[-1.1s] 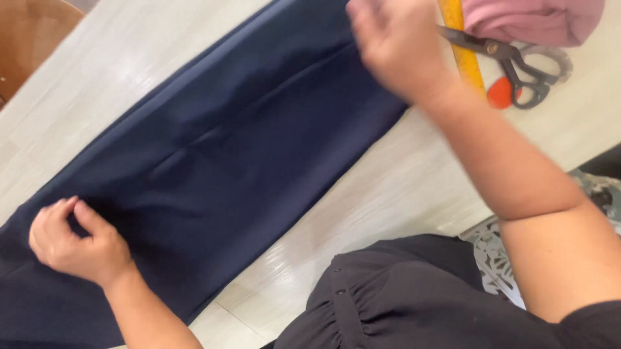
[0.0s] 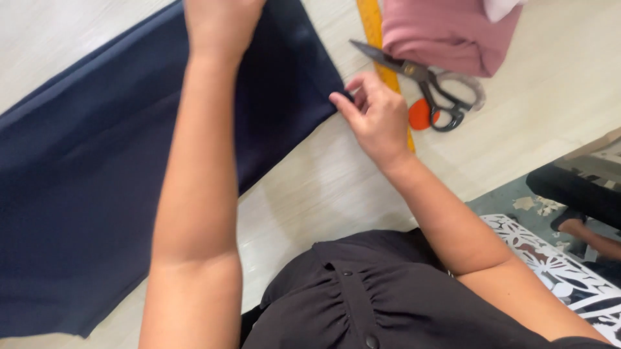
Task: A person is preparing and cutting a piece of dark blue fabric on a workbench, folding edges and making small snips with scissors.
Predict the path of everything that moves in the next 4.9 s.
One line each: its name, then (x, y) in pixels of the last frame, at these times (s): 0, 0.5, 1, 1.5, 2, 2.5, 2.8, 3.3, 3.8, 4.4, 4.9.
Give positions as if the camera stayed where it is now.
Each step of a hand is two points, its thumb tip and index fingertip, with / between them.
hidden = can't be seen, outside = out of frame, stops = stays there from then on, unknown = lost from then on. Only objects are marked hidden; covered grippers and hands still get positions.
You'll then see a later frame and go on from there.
dark blue fabric: (121, 165) (119, 141) (181, 132) (173, 156) (199, 177) (181, 177) (102, 150) (128, 171) (159, 159) (127, 181) (117, 186)
right hand: (333, 95)/(353, 87) (334, 100)/(340, 79) (329, 101)/(340, 98) (330, 116)/(327, 109) (310, 128)/(311, 110) (263, 108)/(275, 74) (290, 45)/(307, 50) (259, 71)/(254, 27) (390, 130)/(416, 109) (411, 146)/(407, 124) (428, 123)/(413, 101)

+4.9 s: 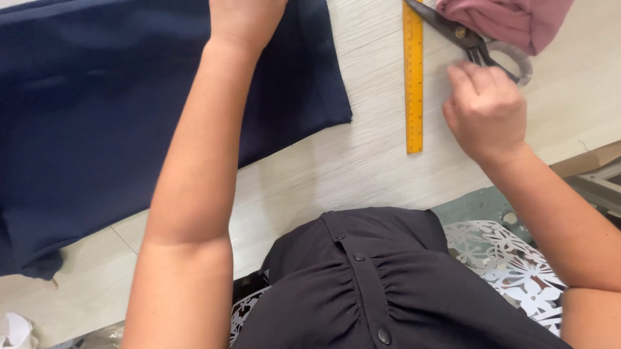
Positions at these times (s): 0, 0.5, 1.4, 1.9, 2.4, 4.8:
dark blue fabric: (125, 109) (112, 112) (118, 98) (114, 93) (187, 95) (127, 114)
black tailor's scissors: (471, 41) (503, 51) (471, 28) stops
right hand: (465, 91)/(454, 65) (420, 43)/(426, 29) (321, 106)/(336, 96) (320, 103)/(338, 94) (302, 41)/(316, 36) (266, 43)/outside

